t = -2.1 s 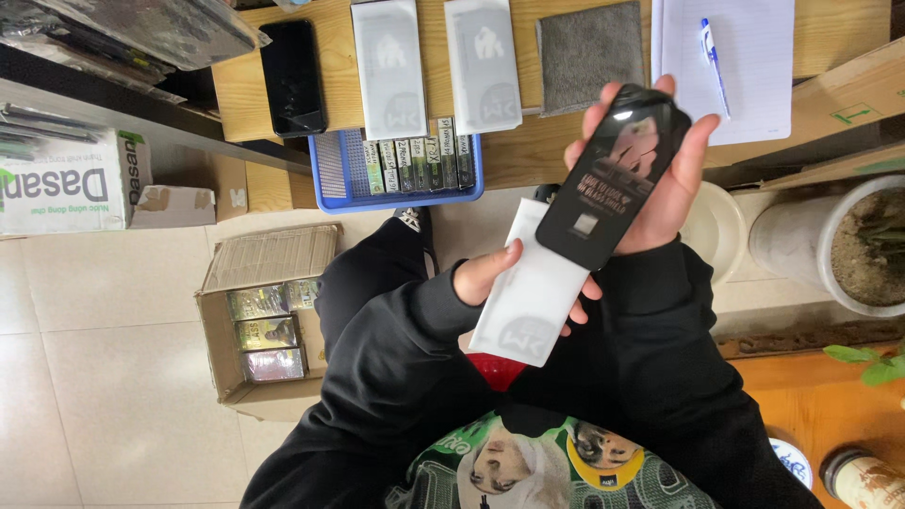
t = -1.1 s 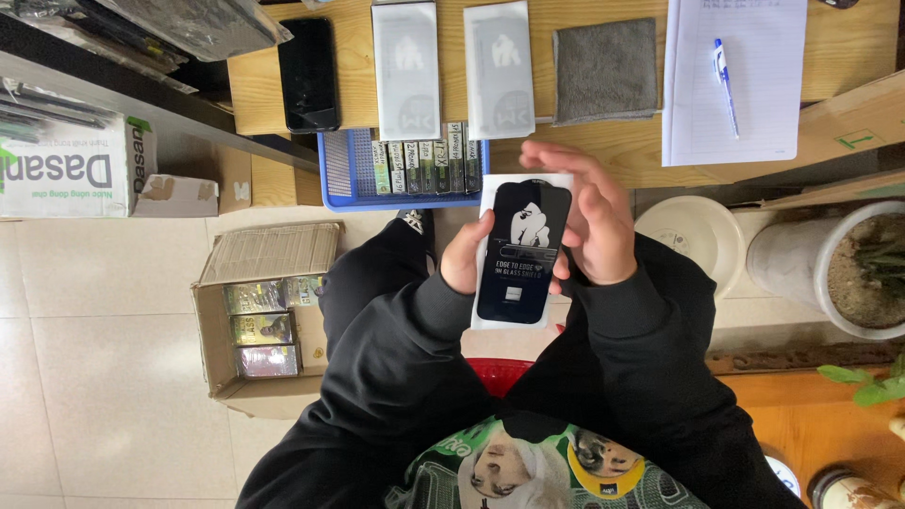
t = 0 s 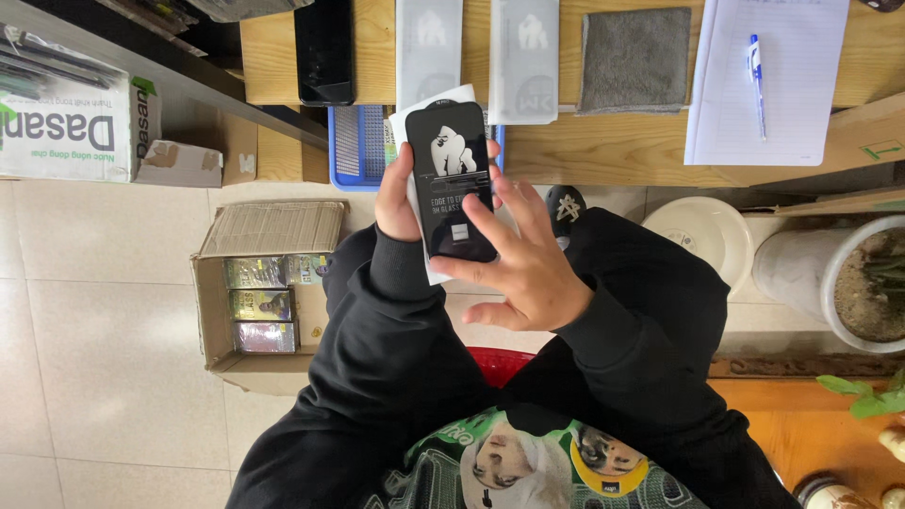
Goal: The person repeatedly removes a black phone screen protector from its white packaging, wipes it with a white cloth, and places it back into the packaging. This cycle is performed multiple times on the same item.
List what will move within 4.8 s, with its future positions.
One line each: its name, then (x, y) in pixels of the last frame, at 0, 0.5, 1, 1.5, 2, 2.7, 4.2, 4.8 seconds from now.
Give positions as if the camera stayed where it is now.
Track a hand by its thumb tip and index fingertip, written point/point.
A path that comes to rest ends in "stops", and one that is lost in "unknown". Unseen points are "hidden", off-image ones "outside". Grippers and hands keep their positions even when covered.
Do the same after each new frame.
black glass screen protector: (452, 181) (501, 216) (509, 225) (473, 205) (508, 242) (466, 195) (511, 235) (503, 221)
white translucent packaging sleeve: (445, 184) (498, 216) (505, 220) (469, 202) (508, 235) (463, 191) (510, 228) (499, 216)
left hand: (402, 148)/(491, 138) (463, 174)/(535, 171) (482, 189)/(533, 183) (428, 170)/(495, 157) (491, 200)/(532, 189) (428, 157)/(496, 159) (493, 198)/(548, 206) (463, 181)/(541, 191)
right hand: (458, 331)/(428, 273) (514, 282)/(481, 221) (533, 270)/(527, 181) (469, 330)/(434, 273) (539, 253)/(518, 176) (462, 343)/(419, 292) (552, 238)/(539, 164) (566, 241)/(555, 153)

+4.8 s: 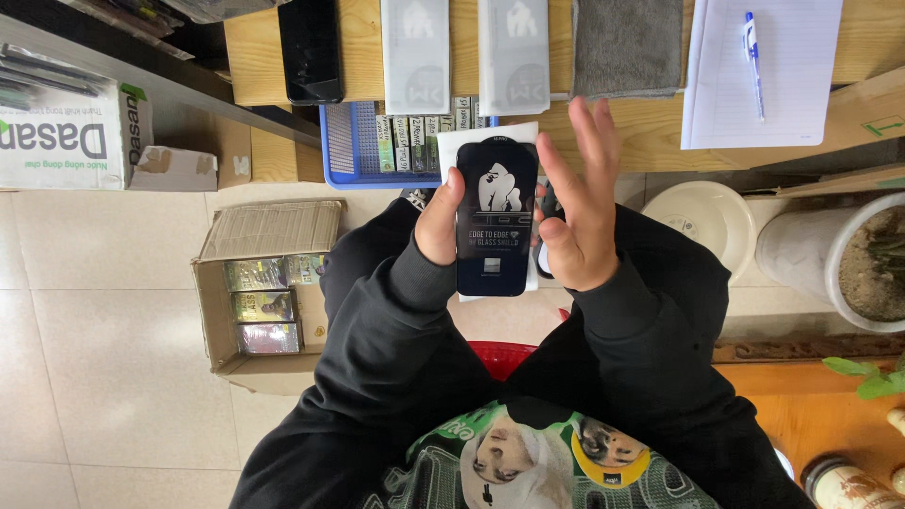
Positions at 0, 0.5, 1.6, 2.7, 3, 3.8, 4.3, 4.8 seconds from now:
black glass screen protector: (495, 216) (461, 198) (421, 171) (427, 171) (435, 176) (505, 236) (506, 219) (545, 211)
white translucent packaging sleeve: (491, 211) (455, 188) (412, 168) (419, 174) (424, 176) (483, 201) (502, 184) (496, 173)
left hand: (452, 177)/(532, 184) (409, 154)/(491, 140) (349, 146)/(418, 109) (358, 149)/(378, 111) (372, 149)/(384, 110) (508, 215)/(520, 138) (547, 236)/(526, 130) (528, 214)/(509, 121)
right hand: (557, 235)/(543, 145) (533, 259)/(493, 178) (487, 323)/(445, 260) (503, 302)/(471, 237) (497, 319)/(457, 258) (529, 267)/(491, 216) (537, 208)/(554, 137) (592, 178)/(568, 121)

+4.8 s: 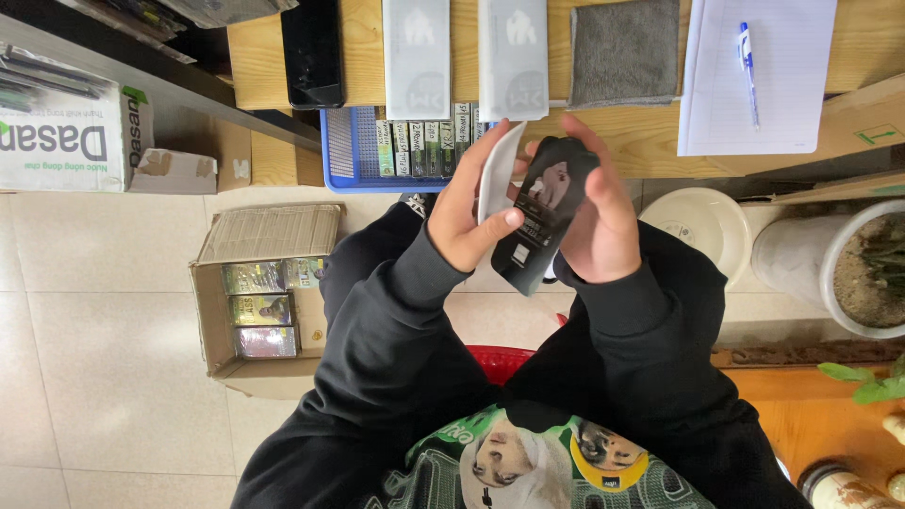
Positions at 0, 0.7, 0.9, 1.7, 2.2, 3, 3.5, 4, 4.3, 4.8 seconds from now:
black glass screen protector: (544, 215) (571, 212) (568, 212) (566, 208) (565, 206) (566, 210) (596, 204) (588, 203) (581, 206) (575, 206)
white translucent packaging sleeve: (496, 177) (487, 183) (488, 183) (490, 182) (482, 173) (475, 161) (500, 171) (488, 163) stops
left hand: (528, 217)/(510, 125) (479, 185)/(496, 130) (479, 182)/(496, 134) (479, 173)/(503, 184) (468, 160)/(480, 189) (473, 167)/(474, 172) (496, 181)/(507, 169) (491, 182)/(507, 174) (492, 186)/(506, 178) (496, 186)/(508, 182)
right hand: (591, 182)/(568, 126) (642, 175)/(577, 138) (636, 178)/(576, 136) (626, 166)/(567, 133) (633, 160)/(564, 134) (634, 172)/(567, 139) (661, 197)/(616, 130) (640, 199)/(602, 132) (625, 194)/(589, 131) (609, 184)/(584, 126)

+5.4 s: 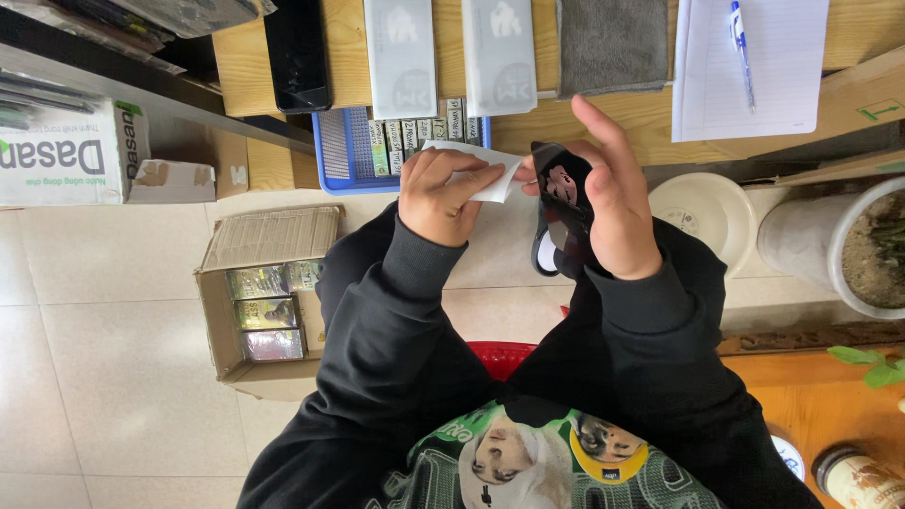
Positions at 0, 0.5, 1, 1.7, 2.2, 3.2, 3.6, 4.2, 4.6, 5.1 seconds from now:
black glass screen protector: (564, 202) (572, 204) (569, 206) (623, 173) (616, 164) (603, 158) (598, 162) (518, 169) hidden hidden
white translucent packaging sleeve: (478, 168) (477, 168) (475, 167) (510, 182) (507, 215) (509, 196) (520, 189) (509, 216) stops
left hand: (485, 183)/(499, 177) (478, 182)/(498, 180) (479, 179)/(497, 179) (489, 203)/(510, 170) (499, 184)/(504, 182) (512, 198)/(518, 185) (515, 203)/(524, 190) (515, 192)/(511, 194) (516, 188)/(512, 192) (528, 196)/(520, 173)
right hand: (601, 175)/(578, 111) (606, 164)/(580, 105) (602, 169)/(574, 109) (711, 137)/(661, 81) (715, 136)/(670, 88) (701, 136)/(675, 117) (671, 143)/(680, 117) (517, 195)/(524, 143) (522, 199)/(522, 174) (526, 199)/(529, 169)

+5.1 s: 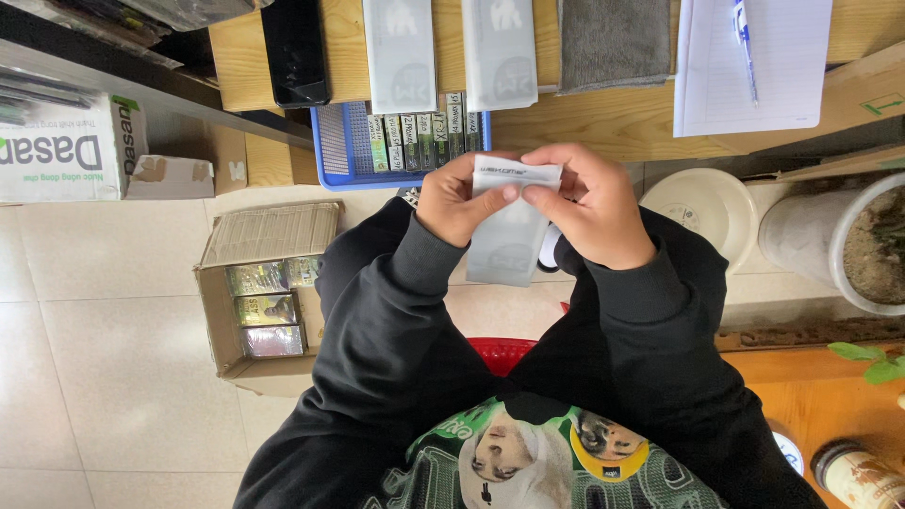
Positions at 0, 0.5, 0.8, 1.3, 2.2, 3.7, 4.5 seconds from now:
white translucent packaging sleeve: (511, 219) (511, 213) (507, 218) (505, 219) (507, 218) (534, 205) (520, 229)
left hand: (527, 192)/(519, 168) (527, 210)/(516, 199) (527, 209)/(516, 196) (525, 206)/(514, 195) (515, 190)/(508, 180) (534, 204)/(506, 210) (511, 196)/(498, 231)
right hand: (525, 195)/(528, 164) (534, 181)/(537, 163) (525, 186)/(526, 174) (524, 190)/(529, 179) (513, 193)/(526, 152) (582, 145)/(573, 184) (534, 168)/(537, 200)

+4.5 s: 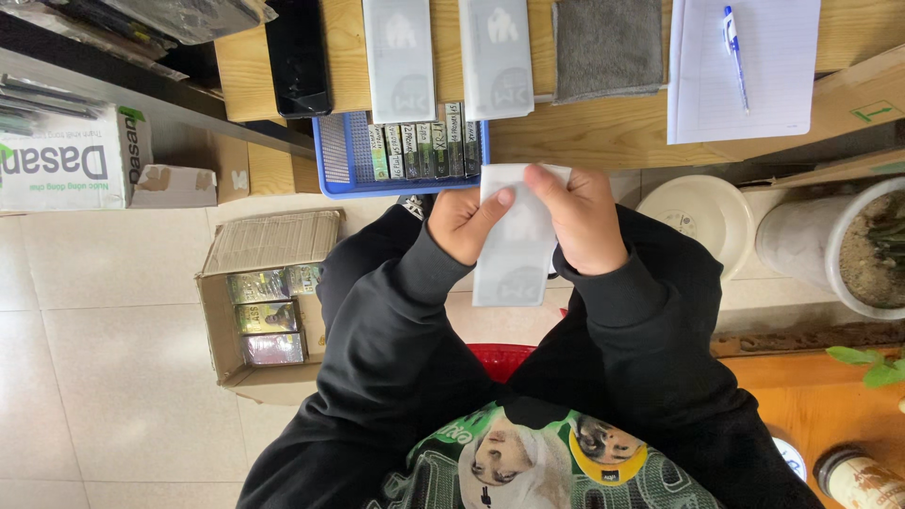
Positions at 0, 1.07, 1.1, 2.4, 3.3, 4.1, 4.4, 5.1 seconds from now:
white translucent packaging sleeve: (518, 235) (433, 182) (431, 181) (397, 46) stops
white translucent packaging sleeve: (496, 54) (496, 54) (496, 54) (496, 54) (496, 54) (496, 54) (496, 52) (506, 79)
left hand: (508, 202)/(496, 237) (363, 135)/(385, 146) (357, 136)/(381, 146) (414, 93)/(388, 70) (439, 95)/(387, 72) (495, 110)/(498, 136) (492, 116)/(498, 137) (502, 132)/(507, 142)
right hand: (530, 175)/(534, 206) (469, 245)/(478, 274) (469, 245)/(480, 275) (481, 214)/(480, 232) (479, 218)/(478, 231) (504, 193)/(503, 209) (501, 193)/(500, 209) (543, 166)/(541, 158)

